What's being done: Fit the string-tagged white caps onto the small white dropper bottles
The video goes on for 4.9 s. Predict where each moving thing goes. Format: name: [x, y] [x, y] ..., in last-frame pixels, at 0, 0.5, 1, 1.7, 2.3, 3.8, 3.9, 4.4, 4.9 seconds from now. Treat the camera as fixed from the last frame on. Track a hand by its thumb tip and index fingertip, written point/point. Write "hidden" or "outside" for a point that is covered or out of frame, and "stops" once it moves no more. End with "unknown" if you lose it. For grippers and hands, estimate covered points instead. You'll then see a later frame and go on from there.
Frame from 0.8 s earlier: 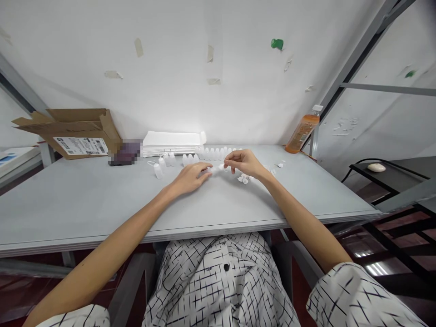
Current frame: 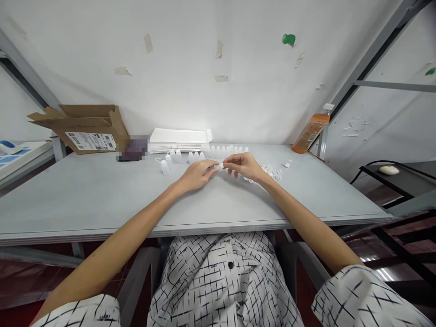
left hand: [217, 169]/[221, 166] [220, 170]/[222, 171] [221, 169]/[223, 168] [220, 170]/[219, 158] [222, 172]/[220, 173] [226, 170]/[217, 178] [226, 171]/[217, 179] [224, 173]/[217, 178] [224, 173]/[215, 181]
right hand: [223, 165]/[223, 167] [223, 169]/[222, 168] [221, 160]/[230, 171] [219, 163]/[223, 168] [221, 164]/[227, 173] [222, 161]/[233, 172] [221, 162]/[231, 173] stops

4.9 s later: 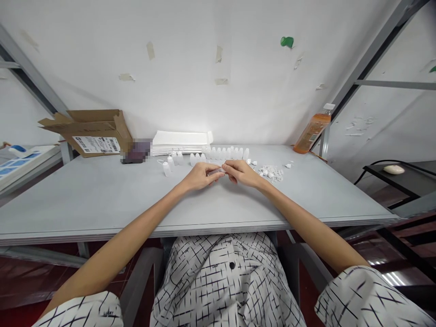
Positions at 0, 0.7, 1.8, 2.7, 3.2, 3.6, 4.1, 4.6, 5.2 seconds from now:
white cap with string tag: [223, 170] [224, 173] hidden [219, 160] [221, 162] stops
left hand: [225, 174]/[216, 182] [224, 177]/[223, 174] [221, 182]/[215, 184] [218, 161]/[218, 166] [220, 165]/[219, 167] stops
right hand: [221, 166]/[229, 176] [226, 159]/[225, 166] [216, 174]/[218, 173] [227, 156]/[229, 161] [228, 159]/[231, 162] stops

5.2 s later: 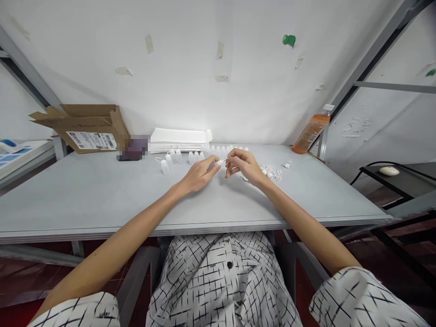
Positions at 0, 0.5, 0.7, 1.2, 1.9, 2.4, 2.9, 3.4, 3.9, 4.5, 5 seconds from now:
right hand: [228, 159]/[231, 162] [229, 160]/[231, 163] [229, 160]/[231, 162] [228, 159]/[231, 162] [228, 159]/[230, 162] [228, 160]/[230, 163] [225, 160]/[227, 165] [226, 160]/[225, 165] [225, 162]/[224, 168] [225, 156]/[224, 161] [225, 155]/[225, 161]

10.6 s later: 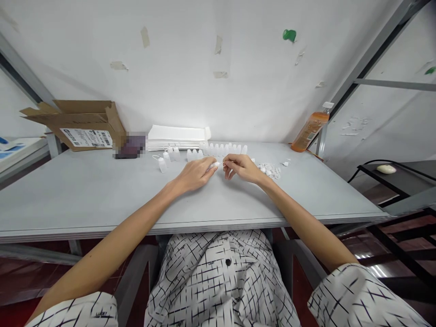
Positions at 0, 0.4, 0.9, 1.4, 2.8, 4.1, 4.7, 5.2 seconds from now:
left hand: [216, 167]/[215, 167] [216, 168]/[215, 169] [216, 165]/[216, 164] [215, 166]/[215, 166] [216, 165]/[211, 160] [217, 167]/[217, 162] [217, 162]/[217, 163] [216, 162]/[219, 159]
right hand: [223, 163]/[226, 169] [222, 164]/[225, 170] [221, 159]/[223, 166] [221, 161]/[222, 169] [226, 152]/[224, 155] [225, 155]/[223, 160] [226, 153]/[224, 158] [226, 153]/[223, 153]

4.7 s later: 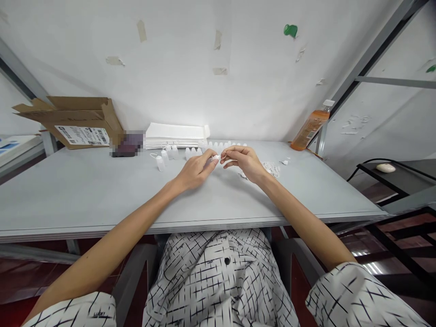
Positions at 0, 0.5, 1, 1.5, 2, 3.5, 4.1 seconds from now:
left hand: [217, 160]/[216, 161] [216, 160]/[218, 157] [217, 161]/[220, 160] [216, 161]/[219, 161] [216, 161]/[219, 162] [215, 163]/[217, 165] [211, 167]/[210, 169]
right hand: [225, 152]/[223, 156] [225, 152]/[223, 151] [223, 152]/[223, 155] [222, 154]/[223, 157] [221, 154]/[223, 157] [220, 157]/[221, 160] [218, 161]/[218, 167]

